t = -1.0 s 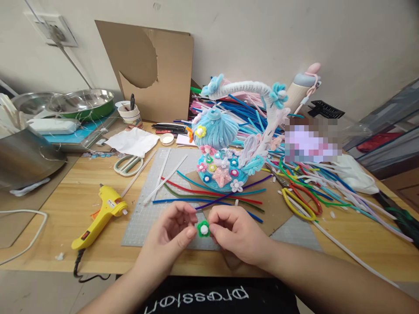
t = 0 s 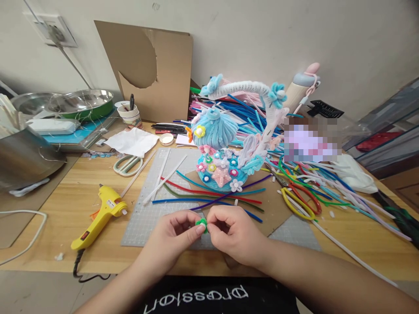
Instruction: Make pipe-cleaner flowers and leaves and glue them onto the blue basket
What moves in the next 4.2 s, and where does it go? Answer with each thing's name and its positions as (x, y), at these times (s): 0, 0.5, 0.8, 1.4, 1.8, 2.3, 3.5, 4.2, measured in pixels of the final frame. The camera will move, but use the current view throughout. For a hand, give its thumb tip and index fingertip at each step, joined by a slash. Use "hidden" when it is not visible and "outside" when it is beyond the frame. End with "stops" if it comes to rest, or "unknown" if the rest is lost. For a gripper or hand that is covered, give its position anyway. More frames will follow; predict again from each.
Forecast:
green pipe-cleaner flower: (202, 225) (198, 220) (201, 222) (199, 218) (198, 218) (201, 227) (200, 220) (205, 226)
left hand: (208, 226)/(205, 230) (203, 221)/(198, 227) (206, 224)/(202, 229) (202, 222)/(199, 226) (201, 219)/(197, 229) (202, 225)/(198, 234) (199, 220)/(196, 228) (204, 225)/(203, 228)
right hand: (210, 227)/(214, 237) (207, 222)/(209, 231) (209, 225)/(214, 234) (213, 223)/(205, 227) (208, 228)/(199, 219) (202, 232)/(197, 223) (202, 236)/(196, 215) (200, 234)/(198, 224)

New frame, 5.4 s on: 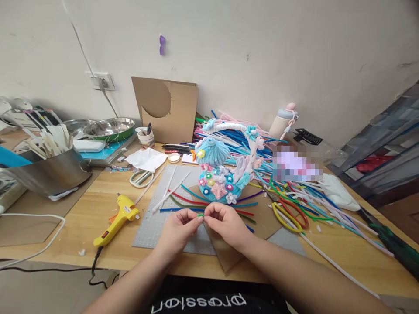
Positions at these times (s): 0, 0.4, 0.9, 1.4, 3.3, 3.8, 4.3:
green pipe-cleaner flower: (201, 215) (199, 222) (205, 230) (203, 232) (201, 237) (230, 212) (229, 204)
yellow hot glue gun: (120, 217) (122, 214) (117, 216) (148, 244) hidden (110, 205) (114, 206)
left hand: (206, 217)/(199, 224) (127, 218)/(114, 213) (116, 238)/(131, 228) (139, 243)/(157, 256) unknown
right hand: (203, 218)/(206, 219) (207, 223)/(207, 227) (216, 237)/(207, 237) (214, 240)/(208, 238) (212, 243)/(206, 242) (236, 214)/(235, 212) (236, 206)/(236, 206)

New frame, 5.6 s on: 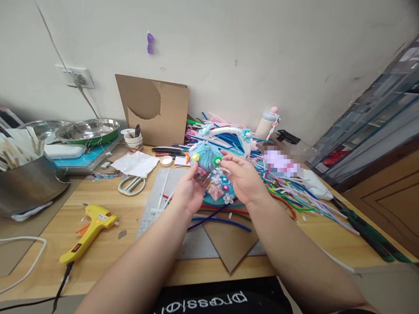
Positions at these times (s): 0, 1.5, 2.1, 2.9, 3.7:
green pipe-cleaner flower: (217, 161) (211, 164) stops
right hand: (221, 161)/(222, 162) (216, 163)/(215, 165) (220, 165)/(220, 164) (213, 164)/(212, 164) (214, 164)/(213, 164)

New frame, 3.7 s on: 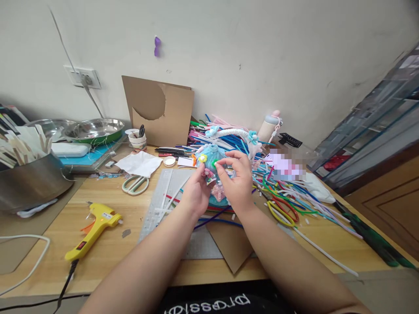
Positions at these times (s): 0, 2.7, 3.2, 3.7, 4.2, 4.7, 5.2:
green pipe-cleaner flower: (215, 164) (253, 169) stops
blue pipe-cleaner basket: (223, 169) (211, 174) (214, 175) (217, 174) (219, 174) (225, 171) (215, 175)
left hand: (203, 162)/(206, 170) (186, 176)/(193, 181) (191, 184)/(199, 187) (210, 196)/(203, 189) (196, 196)/(190, 179) (196, 198)/(190, 178) (199, 203)/(193, 183)
right hand: (220, 164)/(219, 165) (242, 168)/(230, 172) (240, 162)/(227, 165) (239, 157)/(228, 161) (244, 183)/(236, 183) (248, 178)/(235, 178) (247, 178)/(235, 179)

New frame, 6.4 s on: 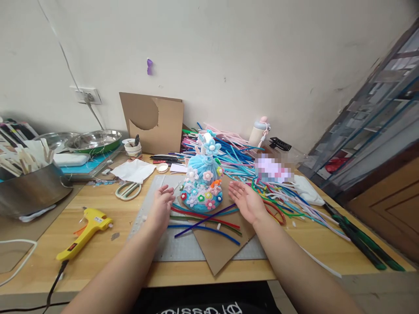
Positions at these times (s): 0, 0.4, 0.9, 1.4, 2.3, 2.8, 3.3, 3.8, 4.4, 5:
red pipe cleaner: (202, 217) (202, 217) (202, 217) (202, 217) (202, 217) (202, 217) (202, 217) (202, 217) (198, 213) (197, 210)
left hand: (174, 198)/(168, 187) (181, 200)/(177, 187) (181, 193)/(178, 175) unknown
right hand: (239, 183)/(235, 180) (233, 177)/(222, 179) (235, 181)/(227, 183) (240, 178)/(234, 180) (236, 178)/(225, 180) (238, 181)/(230, 182) (240, 180)/(233, 180) (238, 184)/(247, 195) (217, 219)/(216, 221) (213, 217)/(210, 215)

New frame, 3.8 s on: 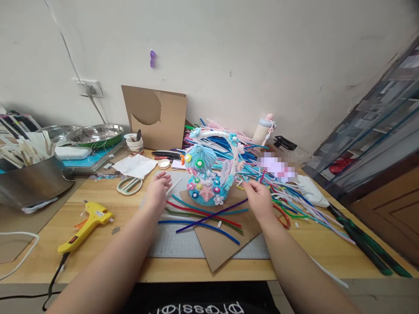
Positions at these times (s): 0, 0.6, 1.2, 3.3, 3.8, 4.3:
red pipe cleaner: (202, 215) (199, 211) (198, 208) (194, 202) stops
left hand: (170, 184)/(167, 173) (184, 208)/(187, 208) (185, 205)/(187, 211) (183, 212)/(188, 212) (184, 213)/(189, 213) (180, 204)/(187, 202)
right hand: (241, 183)/(249, 194) (218, 217)/(217, 219) (215, 215)/(211, 212) unknown

